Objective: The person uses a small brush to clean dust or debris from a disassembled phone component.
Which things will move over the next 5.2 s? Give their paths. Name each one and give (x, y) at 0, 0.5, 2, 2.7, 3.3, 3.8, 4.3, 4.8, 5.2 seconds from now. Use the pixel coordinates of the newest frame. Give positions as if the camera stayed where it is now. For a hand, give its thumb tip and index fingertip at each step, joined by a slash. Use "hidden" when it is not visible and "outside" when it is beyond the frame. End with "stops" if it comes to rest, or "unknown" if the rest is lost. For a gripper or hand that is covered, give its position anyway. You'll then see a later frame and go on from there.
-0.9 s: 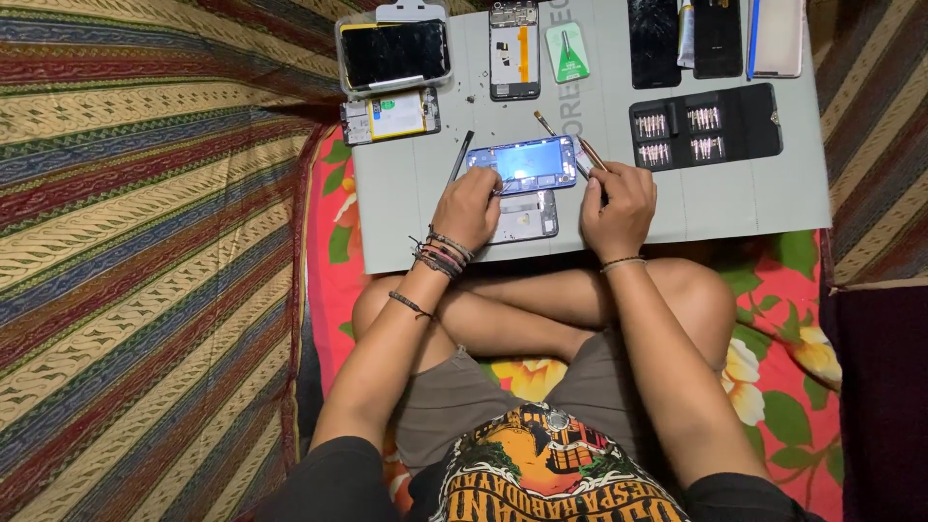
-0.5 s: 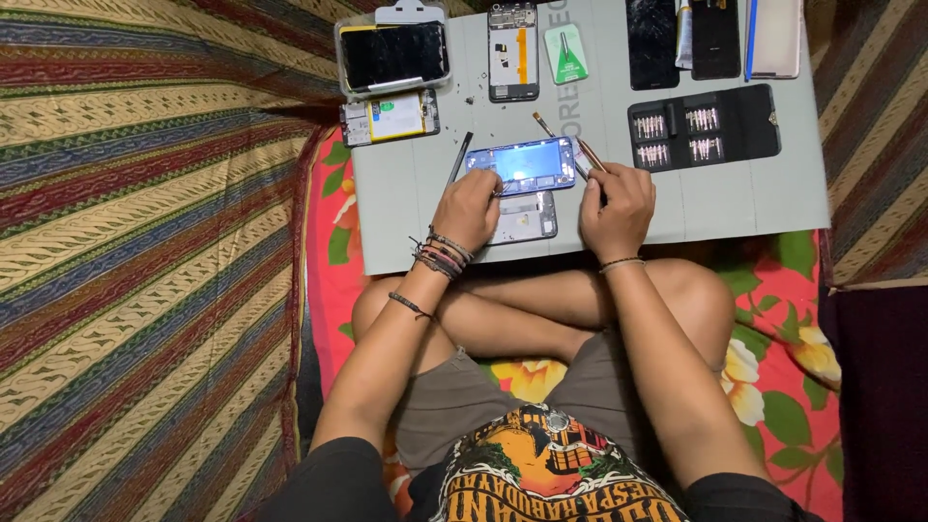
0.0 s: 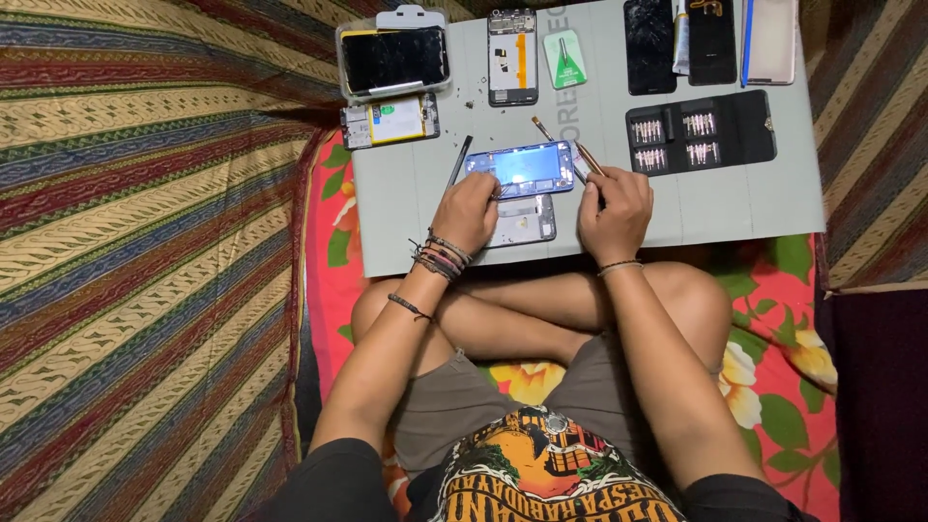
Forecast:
metal tweezers: hidden (482, 205) (465, 204) (496, 133) (483, 135) stops
left hand: (493, 202)/(496, 195) (486, 213)/(489, 208) (463, 214)/(457, 204) (492, 142)/(503, 122) (471, 170)/(465, 158) (487, 237)/(468, 215) (485, 246)/(467, 223) (491, 254)/(479, 231) (512, 259)/(499, 238)
right hand: (590, 182)/(588, 181) (590, 182)/(588, 181) (591, 183)/(588, 180) (592, 183)/(588, 181) (591, 183)/(590, 177) (606, 192)/(596, 177) (598, 204)/(602, 180) (595, 187)/(602, 178) (598, 192)/(602, 180)

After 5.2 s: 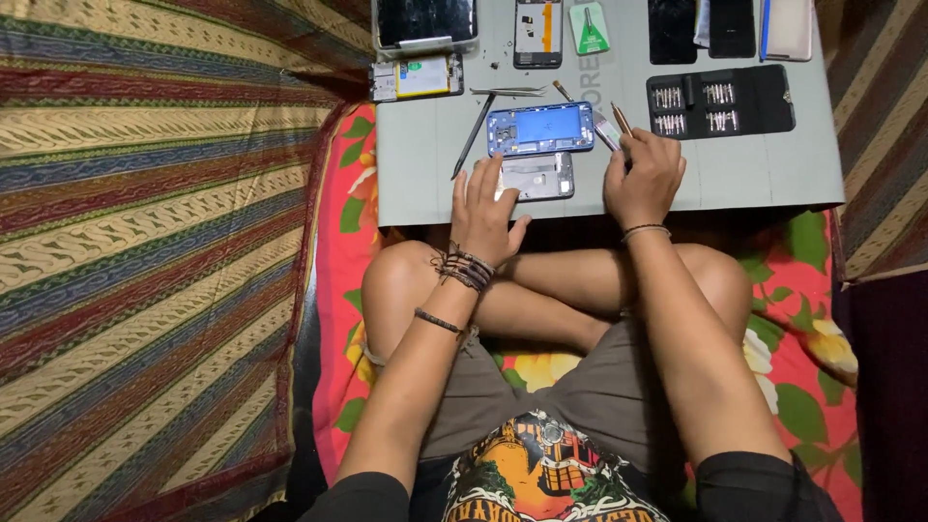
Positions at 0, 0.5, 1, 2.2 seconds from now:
copper-colored precision screwdriver: (622, 123) (624, 122) (621, 126) (609, 185)
right hand: (617, 154)/(622, 142) (619, 152)/(622, 143) (626, 151)/(627, 138) (617, 184)/(618, 174)

